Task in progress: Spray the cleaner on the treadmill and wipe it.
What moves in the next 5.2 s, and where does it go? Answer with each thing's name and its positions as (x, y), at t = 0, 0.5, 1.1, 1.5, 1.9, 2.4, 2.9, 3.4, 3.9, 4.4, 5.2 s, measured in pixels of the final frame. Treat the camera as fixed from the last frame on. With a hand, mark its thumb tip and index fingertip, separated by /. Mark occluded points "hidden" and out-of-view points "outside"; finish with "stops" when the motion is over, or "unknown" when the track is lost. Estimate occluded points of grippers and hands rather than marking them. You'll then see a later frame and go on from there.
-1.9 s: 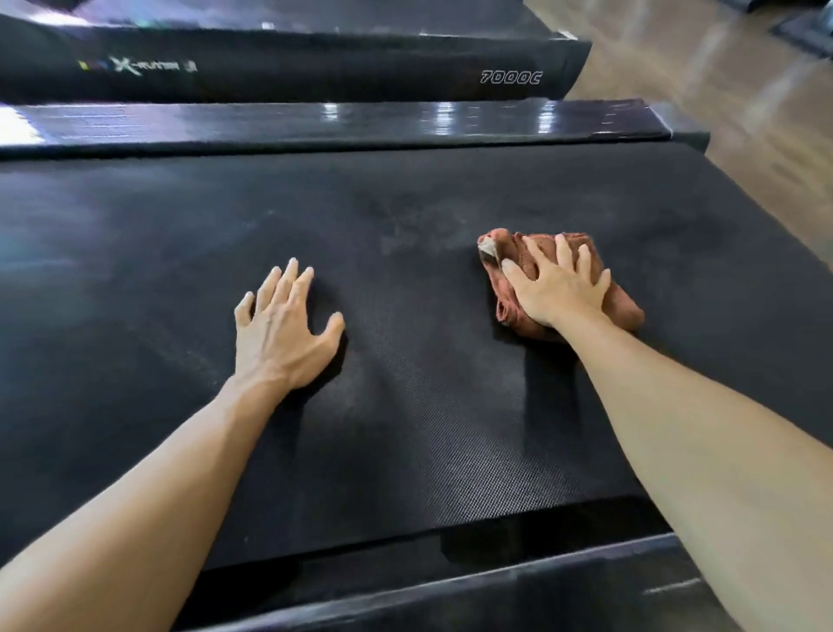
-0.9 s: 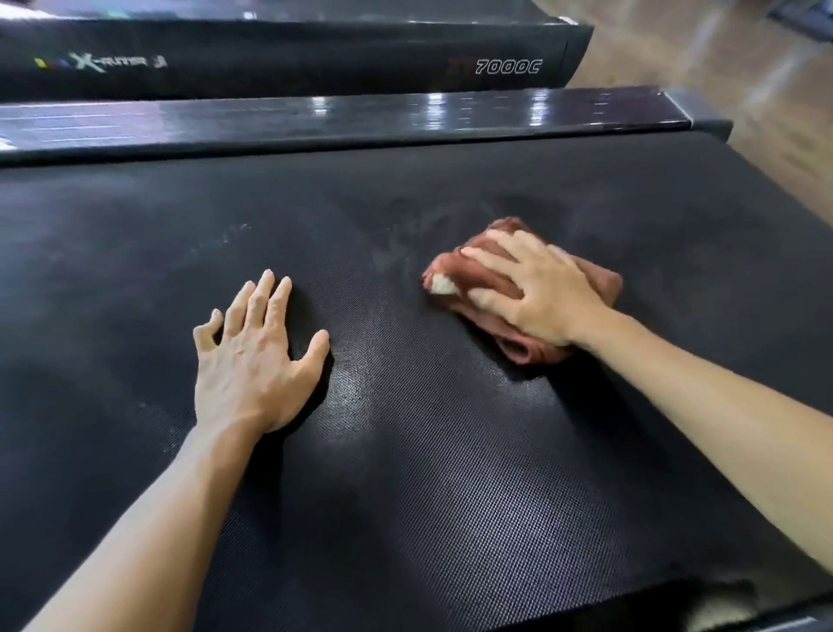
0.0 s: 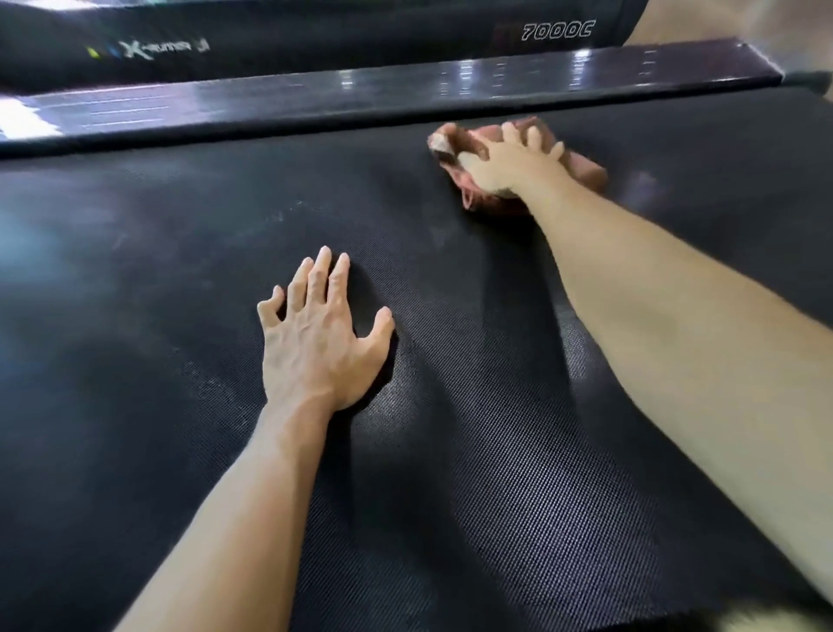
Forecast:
folded reddish-brown cloth: (512, 166) (543, 178) (522, 173) (457, 223) (459, 178) (489, 243) (652, 448) (706, 383) (712, 289) outside outside
left hand: (384, 306)/(341, 251) (384, 306)/(340, 250) (386, 306)/(340, 252) (388, 304)/(340, 250) (387, 305)/(340, 251) (374, 304)/(320, 248) (522, 585)/(419, 483) (622, 450)/(548, 375) (693, 316)/(620, 275) (806, 442)/(736, 378) (697, 427)/(667, 357)
right hand: (463, 156)/(482, 136) (492, 161)/(510, 142) (475, 160)/(502, 139) (406, 225)/(401, 191) (409, 172)/(423, 142) (431, 236)/(448, 197) (581, 450)/(584, 373) (644, 366)/(657, 312) (667, 275)/(671, 235) outside outside/(823, 354)

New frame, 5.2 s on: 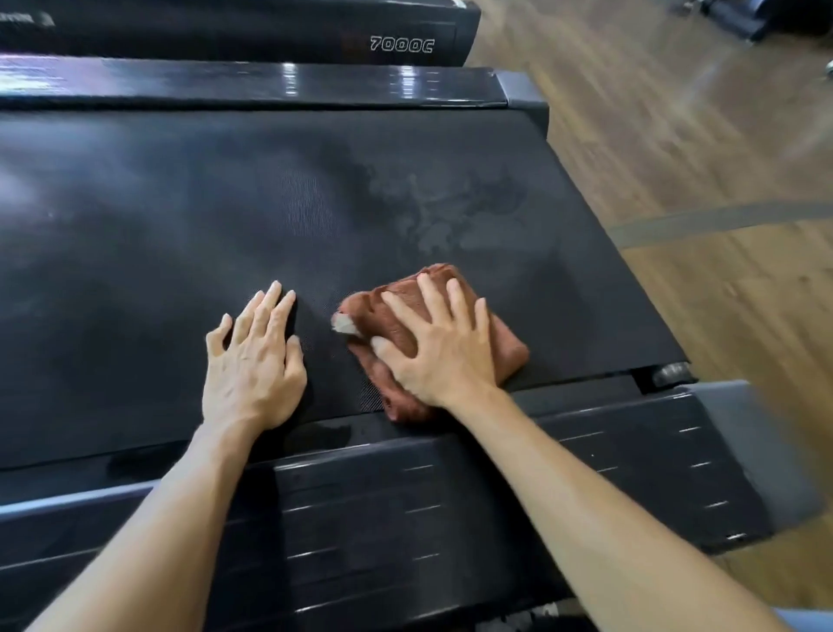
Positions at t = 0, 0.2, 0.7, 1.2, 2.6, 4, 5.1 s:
folded reddish-brown cloth: (429, 340) (505, 305) (500, 322) (465, 335) (450, 309) (413, 316) (535, 327)
left hand: (288, 335)/(283, 290) (291, 333)/(285, 291) (286, 335)/(284, 291) (286, 336)/(283, 292) (287, 334)/(284, 290) (285, 333)/(283, 290) (305, 330)/(299, 288)
right hand: (381, 338)/(395, 291) (457, 288)/(485, 262) (455, 311)/(476, 275) (419, 334)/(432, 289) (396, 299)/(431, 262) (365, 316)/(378, 266) (489, 312)/(513, 272)

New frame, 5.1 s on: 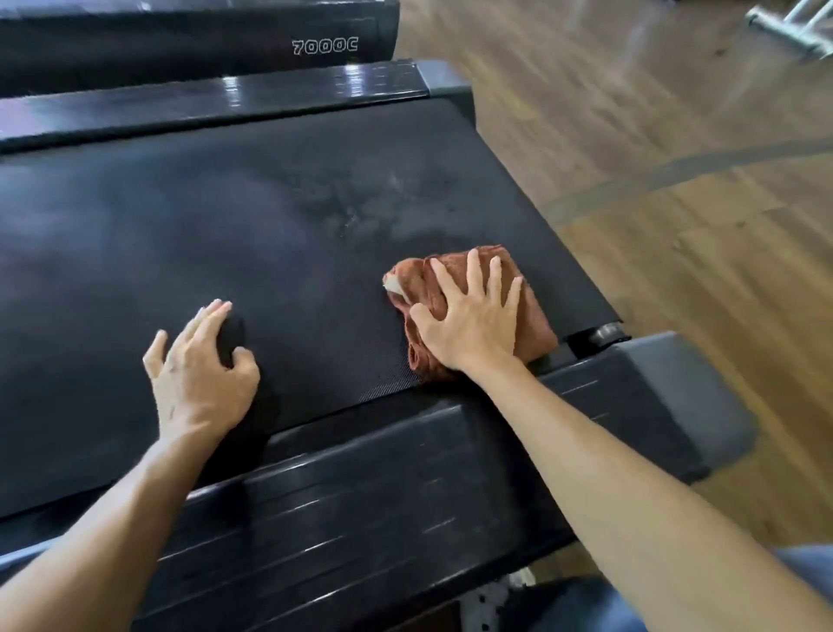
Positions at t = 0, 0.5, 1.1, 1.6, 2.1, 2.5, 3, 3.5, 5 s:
folded reddish-brown cloth: (470, 311) (464, 328) (494, 320) (486, 320) (544, 264) (559, 261) (523, 247) (499, 240) (461, 261)
left hand: (234, 350)/(224, 309) (331, 324)/(322, 282) stops
right hand: (420, 303)/(442, 261) (417, 329)/(424, 277) (448, 317)/(472, 267) (449, 337)/(444, 283) (514, 246)/(555, 227) (544, 232)/(570, 244) (482, 228)/(511, 211) (462, 217)/(496, 202) (413, 254)/(415, 229)

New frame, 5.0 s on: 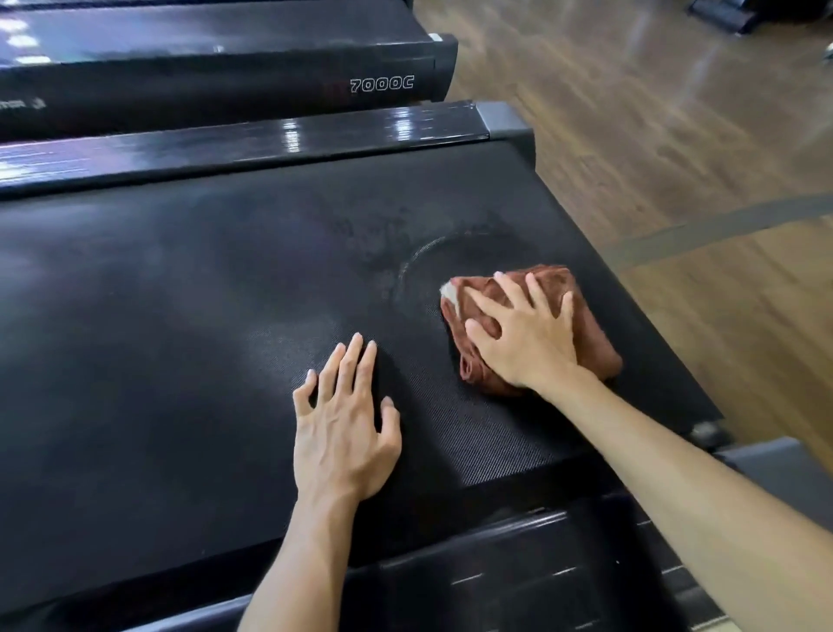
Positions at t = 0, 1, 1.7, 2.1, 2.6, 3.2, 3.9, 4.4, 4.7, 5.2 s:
folded reddish-brown cloth: (526, 328) (468, 304) (485, 276) (492, 314) (508, 319) (400, 254) (426, 269) (374, 247) (417, 201) (458, 187)
left hand: (386, 399)/(369, 342) (387, 397)/(369, 340) (388, 399)/(369, 341) (385, 400)/(366, 342) (355, 347)/(330, 298) (289, 289)/(261, 253) (290, 289)/(263, 255) (292, 289)/(256, 253) stops
right hand: (472, 318)/(474, 288) (426, 318)/(406, 294) (435, 259)/(442, 244) (438, 312)/(436, 279) (462, 311)/(455, 280) (356, 257)/(347, 234) (386, 273)/(373, 248) (329, 250)/(321, 230) (370, 182)/(382, 178) (417, 171)/(431, 168)

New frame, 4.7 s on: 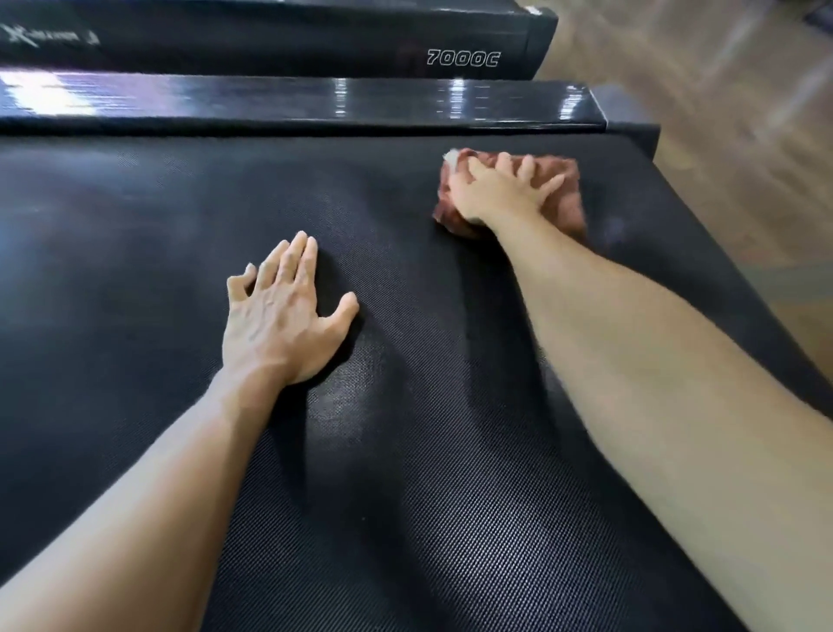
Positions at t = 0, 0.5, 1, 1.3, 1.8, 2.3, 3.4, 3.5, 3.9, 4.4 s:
folded reddish-brown cloth: (512, 195) (566, 184) (377, 188) (588, 185) (577, 210) (596, 247) (652, 195) (678, 235) (634, 183) (615, 178)
left hand: (350, 291)/(307, 233) (352, 291)/(310, 234) (352, 290)/(309, 232) (352, 291)/(309, 233) (351, 291)/(310, 233) (350, 289)/(308, 232) (519, 270)/(497, 220) stops
right hand: (459, 164)/(470, 162) (520, 157)/(532, 156) (332, 197)/(329, 178) (542, 162)/(553, 152) (525, 192)/(530, 171) (536, 221)/(545, 199) (607, 172)/(617, 161) (637, 209)/(644, 187) (602, 149)/(604, 143) (590, 156)/(592, 140)

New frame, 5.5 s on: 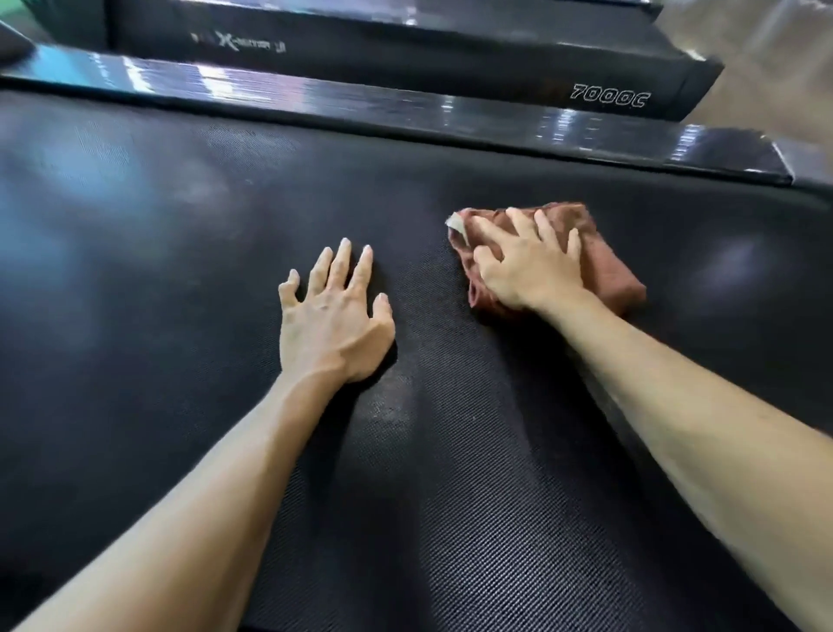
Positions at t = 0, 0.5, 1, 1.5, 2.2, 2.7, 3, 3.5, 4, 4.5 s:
folded reddish-brown cloth: (543, 258) (495, 407) (502, 582) (484, 511) (497, 555) (513, 567) (540, 613) outside (455, 470) (393, 460)
left hand: (379, 289)/(363, 241) (324, 406)/(307, 334) (405, 579)/(390, 445) (519, 545)/(483, 418) (517, 577)/(443, 442) (444, 562)/(372, 567) (416, 603)/outside outside/(342, 620) (362, 451)/(342, 451) (388, 481)/(385, 398)
right hand: (479, 247)/(477, 220) (410, 402)/(409, 341) (556, 523)/(528, 429) (560, 508)/(523, 395) (543, 520)/(569, 433) (601, 546)/(633, 542) (675, 605)/(662, 618) outside (546, 454)/(550, 458) (406, 449)/(410, 383)

